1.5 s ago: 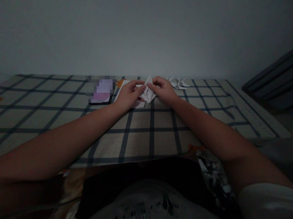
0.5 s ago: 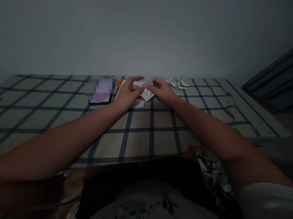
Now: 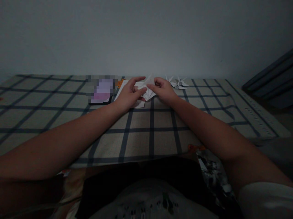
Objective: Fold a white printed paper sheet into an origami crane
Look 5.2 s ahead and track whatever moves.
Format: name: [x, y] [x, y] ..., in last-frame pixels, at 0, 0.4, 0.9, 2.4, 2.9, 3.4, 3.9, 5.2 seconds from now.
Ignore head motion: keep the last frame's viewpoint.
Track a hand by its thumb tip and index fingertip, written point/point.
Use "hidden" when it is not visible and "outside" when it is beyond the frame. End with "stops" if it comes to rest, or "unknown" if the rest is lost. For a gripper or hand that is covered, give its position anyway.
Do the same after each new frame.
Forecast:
partly folded white printed origami paper: [148, 88] [148, 88] [149, 87] [148, 88] [145, 86] [146, 88] [146, 88] [142, 90]
left hand: [147, 90]/[145, 78] [147, 91]/[144, 78] [148, 93]/[146, 80] [145, 91]/[144, 77] [141, 84]/[140, 82] [142, 85]/[140, 78] [146, 86]/[139, 76] [146, 85]/[142, 90]
right hand: [146, 85]/[152, 87] [146, 84]/[149, 86] [146, 82]/[150, 84] [145, 84]/[149, 86] [146, 82]/[148, 82] [150, 85]/[147, 84] [144, 84]/[148, 87] [139, 96]/[147, 102]

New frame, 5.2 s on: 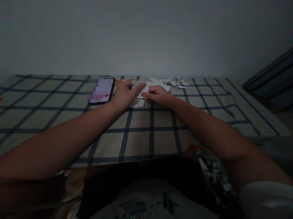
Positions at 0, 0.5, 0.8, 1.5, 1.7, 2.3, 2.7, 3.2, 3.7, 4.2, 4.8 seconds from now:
partly folded white printed origami paper: [142, 89] [139, 87] [142, 82] [143, 80] [140, 83] [138, 84] [142, 85] [141, 87] [142, 87] [141, 88] [143, 89]
left hand: [146, 84]/[141, 89] [140, 78]/[138, 87] [140, 78]/[138, 83] [143, 83]/[140, 77] [141, 81]/[138, 74] [129, 70]/[142, 76] [144, 81]/[147, 79] [147, 88]/[148, 85] [147, 86]/[146, 86] unknown
right hand: [139, 95]/[147, 101] [139, 90]/[146, 99] [143, 85]/[151, 94] [145, 83]/[150, 87] [142, 93]/[145, 89] [142, 95]/[140, 86] [146, 87]/[144, 87] [145, 93]/[137, 84] [146, 92]/[137, 83] [147, 91]/[138, 87] [145, 84]/[146, 87]

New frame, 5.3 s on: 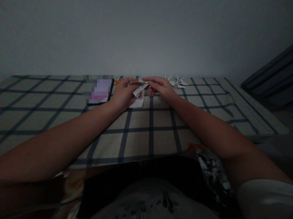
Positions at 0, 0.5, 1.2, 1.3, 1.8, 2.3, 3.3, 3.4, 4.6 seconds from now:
left hand: [142, 85]/[138, 83] [143, 85]/[139, 84] [142, 85]/[139, 82] [142, 85]/[139, 81] [145, 91]/[140, 78] [145, 90]/[141, 77] [146, 93]/[141, 78] [146, 93]/[142, 79] [143, 85]/[142, 87]
right hand: [147, 81]/[140, 82] [146, 83]/[139, 81] [142, 88]/[140, 80] [142, 88]/[140, 80] [142, 85]/[141, 80] [143, 85]/[141, 81] [142, 88]/[144, 86] [142, 88]/[144, 85] [143, 88]/[146, 90]

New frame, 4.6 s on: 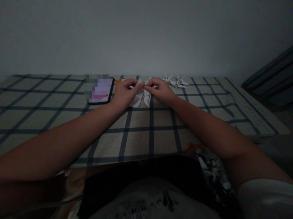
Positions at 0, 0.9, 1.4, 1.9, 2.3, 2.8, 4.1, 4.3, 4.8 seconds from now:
partly folded white printed origami paper: [144, 92] [142, 94] [144, 87] [142, 87] [141, 89] [141, 89] [139, 86] stops
left hand: [144, 84]/[142, 87] [141, 82]/[138, 85] [142, 81]/[139, 78] [143, 89]/[142, 81] [144, 89]/[142, 81] [146, 91]/[143, 81] [143, 85]/[135, 73] [143, 85]/[135, 73] [142, 83]/[132, 72]
right hand: [143, 87]/[146, 90] [141, 90]/[144, 92] [144, 83]/[147, 86] [143, 86]/[144, 87] [143, 86]/[143, 86] [144, 85]/[144, 86] [141, 89]/[145, 94] [140, 90]/[146, 97] [141, 93]/[147, 96]

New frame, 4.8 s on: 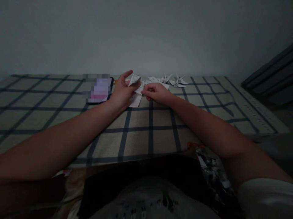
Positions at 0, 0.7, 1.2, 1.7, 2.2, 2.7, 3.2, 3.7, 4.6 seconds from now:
partly folded white printed origami paper: [137, 85] [140, 89] [146, 81] [145, 84] [144, 85] [145, 82] [146, 85] [147, 84] [149, 85]
left hand: [141, 83]/[132, 71] [145, 90]/[141, 78] [139, 74]/[142, 83] [144, 80]/[143, 84] [144, 80]/[139, 86] [143, 79]/[143, 86] [145, 81]/[143, 88] [145, 80]/[145, 88] [146, 83]/[147, 88]
right hand: [140, 92]/[146, 96] [141, 87]/[140, 87] [145, 76]/[146, 83] [143, 79]/[146, 87] [141, 81]/[145, 83] [145, 78]/[150, 82] [145, 81]/[151, 84] [144, 83]/[147, 83] [143, 85]/[149, 85]

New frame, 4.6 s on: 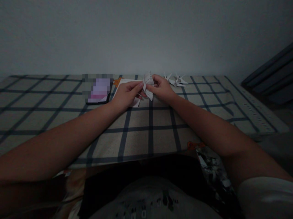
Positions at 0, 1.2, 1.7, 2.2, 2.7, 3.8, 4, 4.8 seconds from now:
partly folded white printed origami paper: [148, 85] [148, 85] [145, 86] [146, 85] [145, 86] [144, 90] [143, 90] [143, 93]
left hand: [146, 83]/[147, 88] [149, 85]/[147, 89] [145, 85]/[145, 86] [145, 82]/[145, 86] [145, 83]/[144, 86] [142, 84]/[142, 86] [141, 84]/[141, 86] unknown
right hand: [142, 85]/[148, 85] [142, 84]/[148, 85] [144, 79]/[148, 84] [144, 78]/[149, 84] [144, 79]/[149, 85] [142, 88]/[148, 91] [142, 89]/[147, 91] [141, 92]/[147, 93]

